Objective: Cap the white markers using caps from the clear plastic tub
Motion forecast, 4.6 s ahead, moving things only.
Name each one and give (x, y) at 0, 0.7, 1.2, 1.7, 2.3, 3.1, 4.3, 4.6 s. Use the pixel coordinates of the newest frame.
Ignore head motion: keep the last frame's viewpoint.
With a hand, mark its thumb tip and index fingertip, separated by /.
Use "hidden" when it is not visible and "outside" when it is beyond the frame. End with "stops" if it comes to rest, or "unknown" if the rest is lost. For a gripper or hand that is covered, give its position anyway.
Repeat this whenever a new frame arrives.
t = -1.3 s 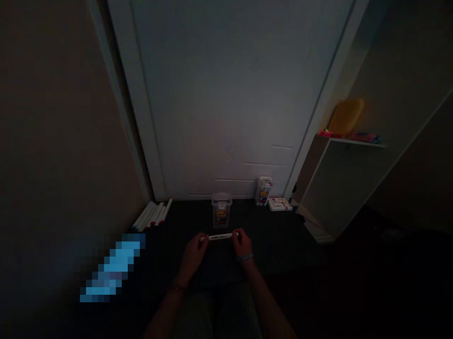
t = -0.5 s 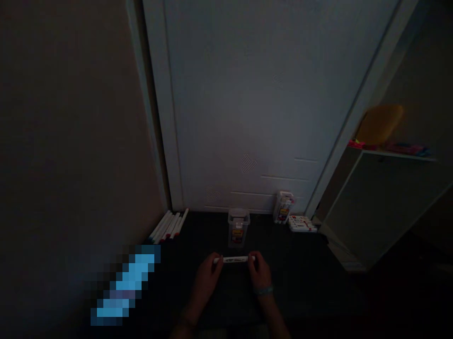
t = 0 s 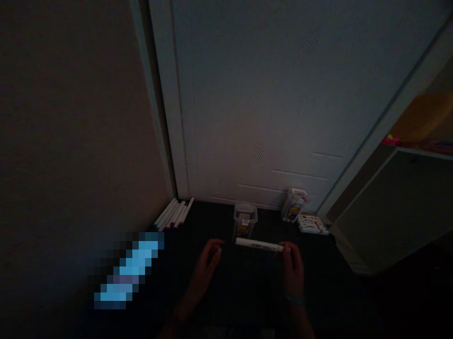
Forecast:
clear plastic tub: (245, 221) (246, 225) (247, 225) (246, 234) (247, 227) (244, 229) (240, 230) (240, 229)
white marker with dark cap: (260, 245) (263, 201) (253, 211) (251, 225) hidden hidden hidden hidden
white marker with orange cap: (186, 211) (186, 211) (186, 211) (186, 211) (186, 211) (186, 211) (192, 216) (200, 217)
left hand: (221, 248)/(223, 241) (246, 246)/(235, 221) (245, 243)/(240, 225) (243, 251)/(241, 229) (243, 249)/(241, 230) (200, 232)/(206, 218) (195, 228)/(196, 219) (195, 224)/(198, 219)
right hand: (286, 245)/(281, 244) (283, 197)/(280, 197) (259, 201)/(258, 200) (252, 216)/(256, 213) (243, 249)/(255, 231) (241, 252)/(249, 234) stops

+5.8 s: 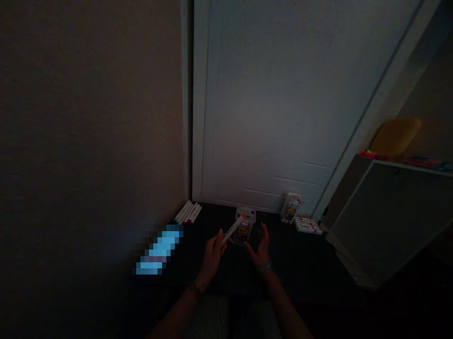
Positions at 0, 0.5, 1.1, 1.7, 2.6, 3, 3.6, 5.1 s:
white marker with orange cap: (233, 229) (269, 208) (252, 218) (250, 219) (242, 220) (244, 220) stops
left hand: (223, 235)/(230, 242) (239, 229)/(231, 216) (243, 245)/(241, 228) stops
right hand: (248, 243)/(264, 227) (286, 206)/(282, 206) (253, 213)/(255, 210) (253, 213)/(253, 212) (239, 218)/(239, 217) (238, 223)/(241, 222) (245, 215)/(249, 212) (248, 216)/(248, 211)

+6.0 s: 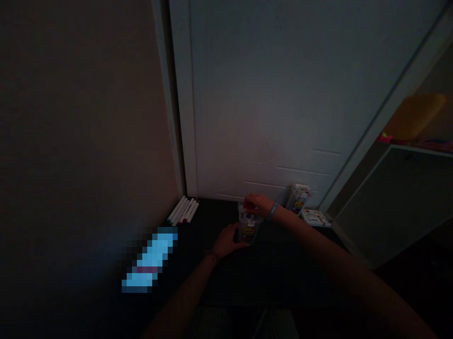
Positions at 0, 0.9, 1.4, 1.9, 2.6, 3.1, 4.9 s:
white marker with blue cap: (193, 212) (193, 212) (193, 212) (197, 209) (205, 214) (207, 204) (267, 250)
left hand: (248, 245)/(245, 227) (249, 245)/(245, 227) (248, 246)/(245, 226) (203, 209)/(201, 203) (205, 215)/(202, 213) (205, 206)/(206, 210) (262, 249)/(263, 258)
right hand: (247, 211)/(245, 209) (244, 211)/(243, 208) (251, 233)/(267, 212) (245, 241)/(258, 220) (246, 241)/(257, 221) (246, 240)/(257, 220) (274, 244)/(264, 243)

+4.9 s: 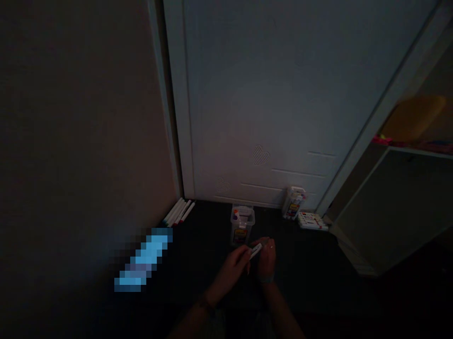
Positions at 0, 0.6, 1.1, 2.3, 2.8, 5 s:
white marker with blue cap: (253, 251) (255, 249) (255, 244) (256, 251) (277, 213) (287, 191)
left hand: (252, 251)/(253, 260) (247, 255)/(250, 255) (239, 247)/(242, 241) (254, 260)/(257, 255) (242, 242)/(225, 216) (250, 247)/(241, 224)
right hand: (264, 246)/(255, 246) (273, 243)/(264, 243) (272, 242)/(262, 243) (261, 270)/(266, 246) (280, 209)/(284, 195) (286, 193)/(276, 187)

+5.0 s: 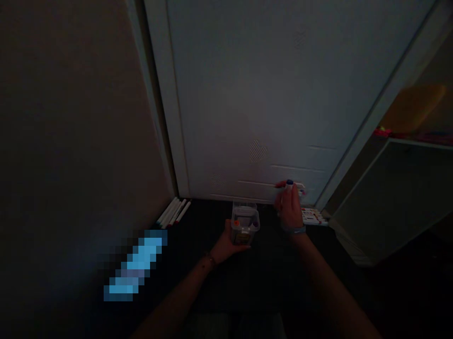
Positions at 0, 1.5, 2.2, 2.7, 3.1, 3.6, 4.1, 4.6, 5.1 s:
white marker with blue cap: (289, 190) (267, 219) (247, 245) (238, 244) (239, 244) (240, 242) (241, 243) (247, 249) (230, 243)
left hand: (249, 247)/(239, 223) (245, 242)/(237, 214) (235, 247)/(237, 239) (230, 241)/(233, 240) (227, 238)/(229, 243) (233, 244)/(234, 239) (234, 246)/(234, 241) (241, 260)/(245, 255) (239, 254)/(238, 250)
right hand: (287, 191)/(276, 185) (282, 212)/(284, 209) (262, 243)/(267, 240) (254, 245)/(252, 243) (253, 245)/(250, 243) (257, 243)/(254, 242) (258, 243)/(255, 241) (259, 243)/(259, 233) (243, 258)/(246, 238)

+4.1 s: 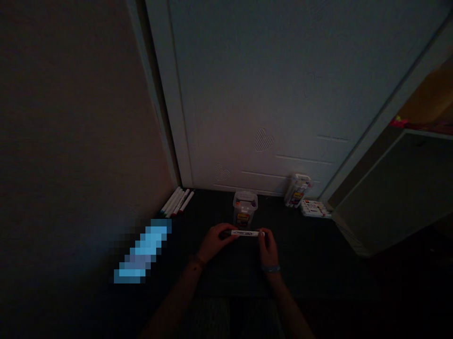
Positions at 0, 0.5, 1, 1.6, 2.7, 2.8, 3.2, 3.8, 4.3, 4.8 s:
white marker with blue cap: (244, 233) (251, 239) (234, 232) (244, 232) (244, 231) (244, 232) (245, 232) (244, 231) (244, 231) (235, 233)
left hand: (237, 236)/(237, 231) (244, 249)/(248, 244) (242, 243)/(242, 239) (236, 232)/(238, 229) (237, 234)/(236, 230) (237, 234)/(236, 230) (237, 235)/(237, 230) (237, 234)/(237, 229) (237, 235)/(236, 230) (229, 226)/(231, 221)
right hand: (261, 233)/(258, 231) (262, 233)/(262, 224) (246, 247)/(249, 228) (257, 236)/(257, 233) (258, 236)/(259, 231) (258, 236)/(259, 231) (258, 235)/(259, 231) (258, 235)/(259, 231) (258, 235)/(259, 228) (244, 247)/(244, 243)

